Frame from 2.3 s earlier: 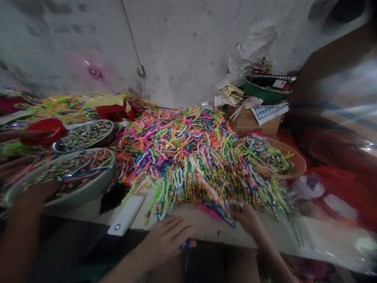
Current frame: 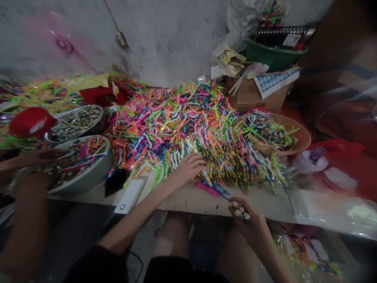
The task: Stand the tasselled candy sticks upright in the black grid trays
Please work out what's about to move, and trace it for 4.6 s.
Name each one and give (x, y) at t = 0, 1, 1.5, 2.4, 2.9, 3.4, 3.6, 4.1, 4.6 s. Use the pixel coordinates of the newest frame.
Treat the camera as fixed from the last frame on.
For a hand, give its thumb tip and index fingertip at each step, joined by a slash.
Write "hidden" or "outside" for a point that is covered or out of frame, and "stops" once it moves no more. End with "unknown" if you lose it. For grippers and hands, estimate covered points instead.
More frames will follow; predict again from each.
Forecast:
handful of short candy sticks: (240, 211) (236, 247) (233, 248) (234, 259) (231, 261) (231, 263) (236, 252) (246, 228) (245, 225)
bunch of blue, pink and white tassels: (212, 189) (221, 192) (222, 194) (225, 198) (208, 198) (212, 198) (216, 199) (222, 216) (216, 222)
left hand: (202, 170)/(208, 169) (213, 187)/(215, 184) unknown
right hand: (232, 210)/(230, 202) (229, 246)/(226, 244) (227, 248)/(225, 246) (226, 258)/(224, 256) (223, 262)/(221, 256) (223, 262)/(222, 256) (226, 250)/(226, 245) (233, 221)/(233, 221) (233, 223)/(231, 219)

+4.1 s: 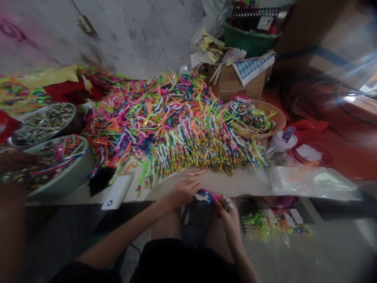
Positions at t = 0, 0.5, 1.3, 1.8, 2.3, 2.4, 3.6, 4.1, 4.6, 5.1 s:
handful of short candy sticks: (227, 204) (225, 201) (225, 204) (219, 208) (217, 208) (217, 208) (224, 210) (223, 222) (217, 226) (208, 225)
bunch of blue, pink and white tassels: (204, 197) (197, 201) (196, 175) (196, 181) (193, 207) (194, 207) (195, 213) (185, 229) (180, 234) (178, 236)
orange tassel: (197, 173) (197, 173) hidden hidden (201, 210) (203, 210) (206, 202) (207, 211) (203, 214) hidden
left hand: (197, 192)/(199, 190) (205, 193)/(206, 203) (196, 177)/(200, 171) (195, 184)/(195, 180) (201, 212)/(198, 214) (201, 209)/(199, 211) (195, 207)/(203, 200) (186, 214)/(199, 207) (183, 218)/(192, 210) (183, 224)/(192, 216)
right hand: (215, 200)/(216, 201) (213, 200)/(213, 198) (213, 203)/(214, 201) (209, 208)/(211, 206) (203, 210)/(205, 207) (204, 209)/(207, 207) (210, 210)/(215, 206) (213, 218)/(207, 208) (211, 225)/(204, 213) (211, 228)/(200, 225)

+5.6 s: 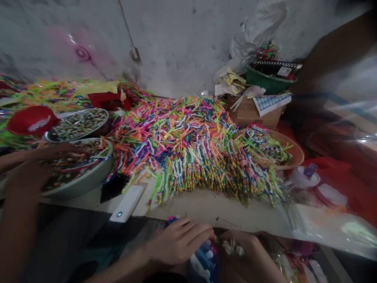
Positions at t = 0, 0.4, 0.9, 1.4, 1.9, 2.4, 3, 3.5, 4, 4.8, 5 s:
handful of short candy sticks: (233, 248) (229, 243) (221, 242) (220, 227) (219, 209) (238, 248) (230, 252) (225, 240) (227, 234) (232, 221) (234, 228)
bunch of blue, pink and white tassels: (201, 255) (199, 254) (196, 258) (171, 201) (183, 232) (198, 264) (202, 267) (199, 263) (173, 199) (199, 229) (202, 235)
left hand: (201, 244)/(212, 233) (200, 247)/(210, 237) (195, 250)/(205, 243) (181, 201)/(182, 205) (180, 222)/(189, 210) (196, 241)/(204, 229) (201, 252)/(213, 230) (198, 248)/(208, 236) (179, 199)/(181, 205) (193, 221)/(205, 208) (197, 222)/(209, 212)
right hand: (224, 250)/(217, 246) (216, 253)/(213, 251) (214, 250)/(217, 253) (238, 152)/(242, 157) (208, 208)/(206, 199) (226, 247)/(214, 233) (234, 250)/(212, 231) (223, 249)/(218, 252) (234, 151)/(239, 159) (215, 226)/(209, 215) (224, 228)/(213, 213)

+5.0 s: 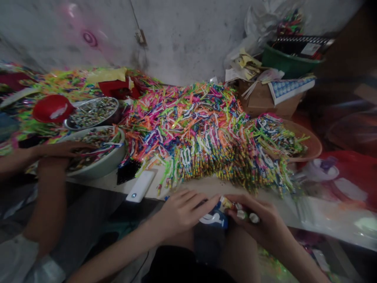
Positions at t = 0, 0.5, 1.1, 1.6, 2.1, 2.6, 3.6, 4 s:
handful of short candy sticks: (244, 214) (237, 225) (231, 223) (235, 232) (232, 178) (226, 184) (210, 200) (204, 212)
bunch of blue, pink and white tassels: (212, 217) (214, 221) (213, 224) (215, 225) (208, 218) (178, 202) (176, 198) (183, 205)
candy stick with blue and white tassel: (225, 203) (225, 208) (221, 210) (220, 212) (216, 170) hidden hidden hidden
left hand: (207, 206)/(219, 197) (209, 210)/(220, 203) (209, 214)/(219, 204) (210, 216)/(219, 209) (206, 216)/(218, 207) (181, 205)/(187, 199) (181, 198)/(192, 192) (183, 207)/(197, 207)
right hand: (234, 213)/(223, 199) (252, 219)/(225, 205) (242, 226)/(216, 207) (239, 234)/(217, 216) (224, 182)/(227, 185) (210, 147)/(213, 147) (197, 213)/(200, 208) (194, 234)/(206, 229)

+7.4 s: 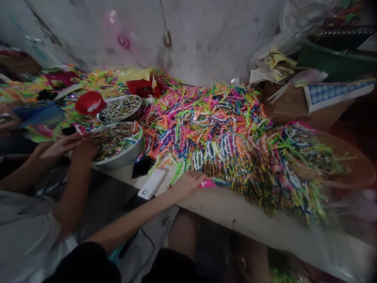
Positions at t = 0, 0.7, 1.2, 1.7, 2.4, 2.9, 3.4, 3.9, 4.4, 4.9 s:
bunch of pink and green tassels: (207, 184) (215, 207) (216, 206) (218, 206) (220, 207) (218, 205) (216, 209) (220, 210) (218, 204) (240, 199)
blue tassel: (221, 183) (221, 183) (221, 183) (221, 183) (221, 183) (221, 183) (221, 183) (221, 183) (221, 183) (241, 207)
left hand: (203, 182)/(204, 179) (213, 204)/(219, 198) (211, 203)/(215, 202) (215, 207)/(218, 200) (217, 206)/(220, 205) (217, 209)/(214, 200) (210, 210)/(214, 205) (215, 208)/(222, 205) (220, 208)/(222, 200) (236, 201)/(239, 198)
right hand: (237, 260)/(236, 254) (237, 259)/(238, 259) (237, 259)/(240, 267) (239, 260)/(238, 269) (239, 260)/(240, 271) (239, 260)/(239, 270) (240, 260)/(242, 272) (240, 260)/(239, 271) (241, 259)/(240, 271) (240, 264)/(236, 266)

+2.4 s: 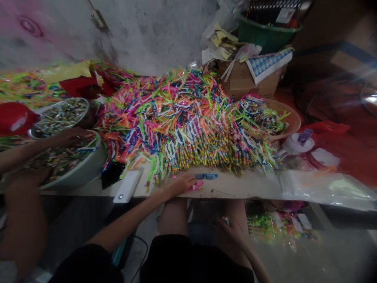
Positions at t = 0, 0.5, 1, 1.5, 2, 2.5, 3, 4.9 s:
handful of short candy sticks: (226, 221) (225, 221) (225, 221) (225, 222) (226, 220) (227, 222) hidden (234, 226)
bunch of pink and green tassels: (197, 185) (195, 184) (194, 188) (198, 187) (195, 182) (213, 172) hidden (204, 225)
left hand: (194, 185)/(197, 183) (195, 187)/(191, 181) (190, 190)/(192, 185) (193, 187)/(199, 183) (197, 186)/(199, 178) (210, 175)/(212, 172) unknown
right hand: (218, 218)/(221, 227) (218, 218)/(221, 226) (219, 218)/(222, 226) (219, 218)/(221, 226) (219, 217)/(221, 226) (220, 221)/(218, 224) (218, 214)/(220, 209) (224, 223)/(215, 219)

